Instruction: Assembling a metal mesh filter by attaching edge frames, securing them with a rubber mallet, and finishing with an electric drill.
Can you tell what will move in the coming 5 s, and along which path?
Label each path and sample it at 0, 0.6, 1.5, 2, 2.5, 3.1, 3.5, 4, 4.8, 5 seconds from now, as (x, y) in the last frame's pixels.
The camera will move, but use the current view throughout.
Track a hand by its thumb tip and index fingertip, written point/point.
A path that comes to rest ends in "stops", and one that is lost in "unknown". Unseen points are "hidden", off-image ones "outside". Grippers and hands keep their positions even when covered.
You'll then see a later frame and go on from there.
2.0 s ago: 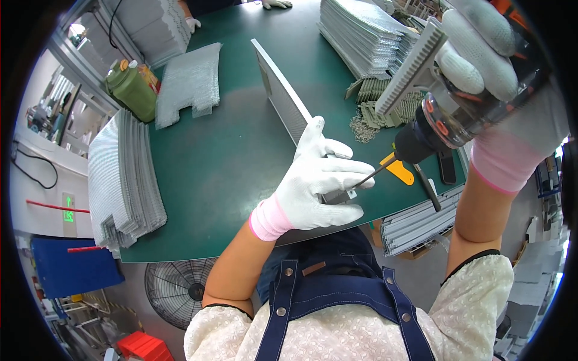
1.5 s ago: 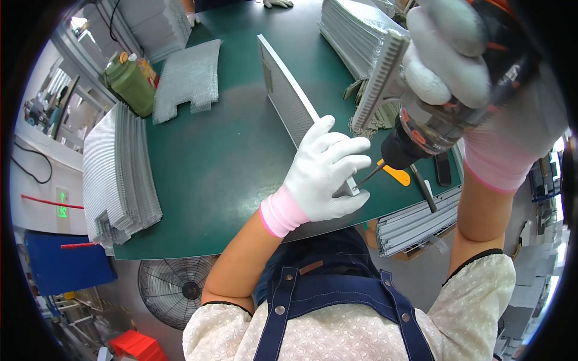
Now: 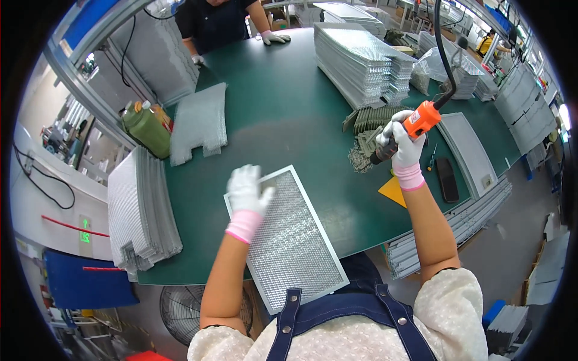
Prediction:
framed metal mesh filter: (287, 242) (274, 234) (325, 254) (336, 255) (353, 264) (358, 260) (355, 262) (357, 260) (327, 266) (217, 222)
orange electric drill: (406, 131) (439, 103) (452, 116) (447, 108) (475, 138) (478, 166) (470, 165) (463, 140) (486, 122) (454, 132)
small flat metal strip tool: hidden hidden (385, 112) (368, 132) (418, 119) (421, 150) (417, 154) (381, 163) (433, 140) (420, 148)
left hand: (277, 195)/(266, 177) (228, 213)/(205, 203) (313, 230)/(309, 224) (316, 235)/(311, 227) (318, 282)/(328, 249) (320, 288)/(334, 256) (319, 273)/(320, 260) (324, 268)/(320, 263) (297, 264)/(293, 254) (132, 271)/(126, 259)
right hand: (391, 123)/(395, 117) (443, 90)/(435, 83) (523, 63)/(427, 2) (516, 73)/(433, 20) (498, 115)/(451, 87) (487, 150)/(436, 105) (493, 135)/(448, 95) (482, 131)/(428, 77) (518, 104)/(488, 78) (461, 114)/(450, 97)

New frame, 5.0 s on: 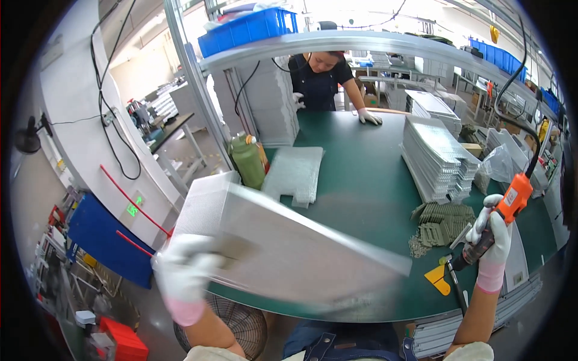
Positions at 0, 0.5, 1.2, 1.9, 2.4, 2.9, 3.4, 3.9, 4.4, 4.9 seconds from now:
framed metal mesh filter: (303, 255) (328, 259) (311, 238) (284, 242) (281, 247) (335, 291) (335, 290) (437, 265) (509, 244) (507, 244)
orange electric drill: (495, 226) (490, 208) (490, 193) stops
rubber mallet: (455, 284) (455, 284) (454, 268) (383, 169) (364, 199) (390, 237) (451, 261) (454, 271) (457, 281) (457, 281)
small flat metal strip tool: (461, 235) (463, 219) (466, 267) (465, 295) stops
left hand: (216, 263)/(216, 252) (261, 270)/(258, 267) (265, 277)/(263, 267) (239, 283)/(236, 277) (241, 293)/(237, 286) (286, 328)/(288, 326) (300, 334)/(304, 330) (396, 324)/(394, 315) (321, 280)/(322, 277) (237, 251)/(240, 246)
right hand: (494, 210)/(490, 197) (485, 213)/(488, 193) (457, 285)/(463, 278) (391, 208)/(393, 181) (383, 225)/(380, 206) (399, 258)/(399, 242) (450, 281)/(454, 267) (452, 307)/(455, 302) (516, 274)/(516, 281) (458, 237)/(460, 227)

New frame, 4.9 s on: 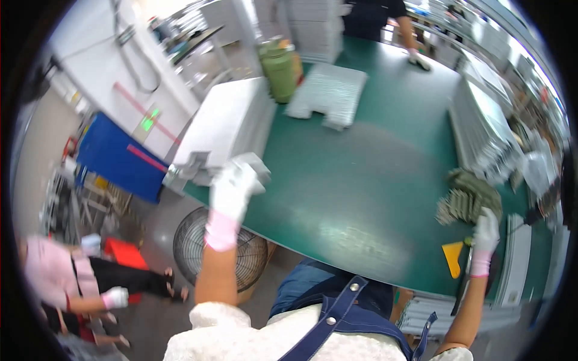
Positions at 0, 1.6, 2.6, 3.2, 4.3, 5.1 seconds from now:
notched fine mesh sheet: (217, 122) (212, 132) (379, 200) stops
notched coarse mesh sheet: (329, 92) (329, 92) (329, 92) (323, 77) (343, 59) (387, 204)
left hand: (249, 172)/(255, 166) (187, 152)/(179, 153) (329, 155)/(309, 130) (294, 93)/(278, 84) (304, 104)/(298, 90) (358, 219)/(342, 190)
right hand: (481, 223)/(486, 214) (220, 158)/(240, 136) (401, 192)/(405, 174) (343, 92)/(357, 86) (379, 90)/(385, 78) (405, 235)/(426, 219)

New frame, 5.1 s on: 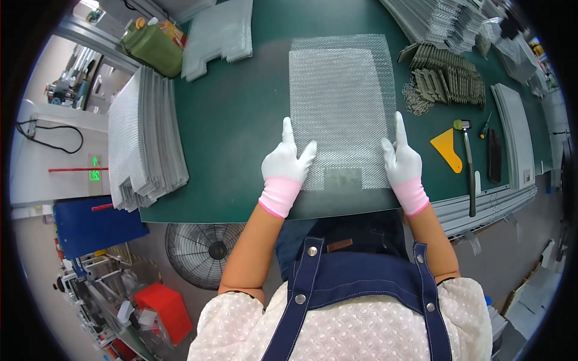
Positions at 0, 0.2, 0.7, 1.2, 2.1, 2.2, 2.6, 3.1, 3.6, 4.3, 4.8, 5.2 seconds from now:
notched coarse mesh sheet: (343, 113) (337, 111) (327, 110) (331, 105) (331, 105) (331, 105) (331, 105) (331, 105) hidden hidden hidden hidden
notched coarse mesh sheet: hidden hidden hidden outside hidden hidden (275, 45) (333, 103) (329, 110) (328, 97) (330, 138) (329, 138)
left hand: (316, 144)/(283, 119) (314, 143)/(281, 122) (311, 140)/(275, 123) (307, 144)/(302, 119) (312, 131)/(305, 120) (310, 131)/(302, 119) (291, 101)/(278, 83) (318, 152)/(281, 129) (313, 150)/(278, 134) (337, 151)/(333, 134) (328, 233)/(329, 234) (313, 212)/(317, 210)
right hand: (382, 141)/(401, 113) (377, 137)/(395, 109) (373, 127)/(386, 99) (398, 51)/(407, 36) unknown

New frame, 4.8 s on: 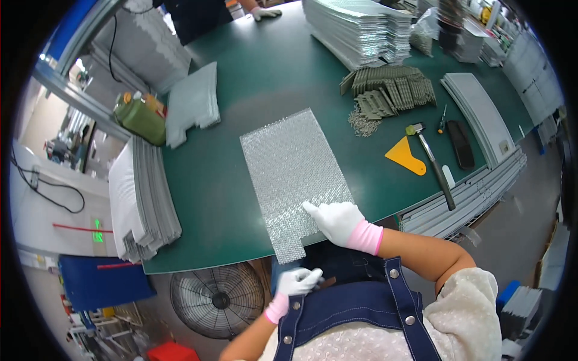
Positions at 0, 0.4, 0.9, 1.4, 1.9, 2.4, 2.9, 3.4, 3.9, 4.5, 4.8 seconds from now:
notched coarse mesh sheet: (296, 179) (299, 180) (302, 179) (306, 180) (305, 182) (303, 186) (303, 191) (304, 190) (307, 190) (311, 185) (304, 176)
olive plastic latch plate: hidden hidden hidden (411, 94) (401, 181) (337, 245) (335, 245) (333, 246) (333, 249) (335, 245) (330, 240)
left hand: (311, 263)/(313, 264) (297, 248)/(301, 246) (301, 243)/(306, 240) (303, 241)/(309, 239) (303, 242)/(309, 239) (306, 245)/(313, 239) (306, 247)/(316, 241) (323, 251)/(328, 246) (321, 250)/(325, 247) (319, 257)/(321, 255) (323, 223)/(320, 206)
right hand: (323, 217)/(310, 200) (370, 127)/(364, 117) (396, 105)/(397, 101) (421, 103)/(421, 97) (401, 188)/(395, 179) (341, 246)/(337, 246) (341, 249)/(335, 248) (342, 245)/(340, 246) (357, 227)/(357, 230) (343, 253)/(340, 250) (335, 241)/(330, 245)

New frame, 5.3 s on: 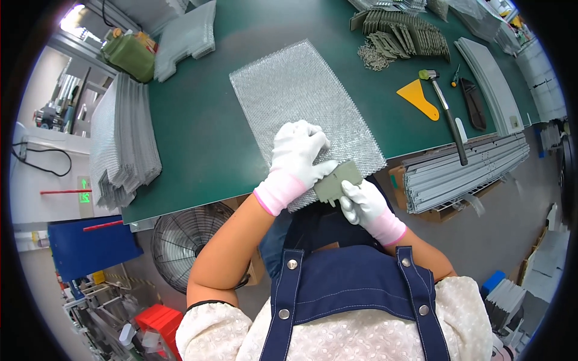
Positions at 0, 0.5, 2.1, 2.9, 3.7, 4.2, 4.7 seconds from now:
notched coarse mesh sheet: (305, 112) (309, 127) (297, 114) stops
olive plastic latch plate: (338, 182) (342, 193) (317, 187) stops
aluminium edge frame strip: hidden hidden (414, 166) (347, 227) (334, 255) (330, 256) (329, 232)
left hand: (329, 165)/(325, 148) (322, 174)/(329, 161) (317, 171)/(326, 163) (266, 141)/(239, 128) (269, 196)/(273, 199) (270, 204)/(276, 207) (270, 204)/(278, 207)
right hand: (346, 184)/(342, 194) (347, 189)/(344, 198) (482, 165)/(485, 161) (354, 96)/(359, 78) (369, 175)/(367, 180) (365, 185)/(364, 190) (368, 176)/(366, 177)

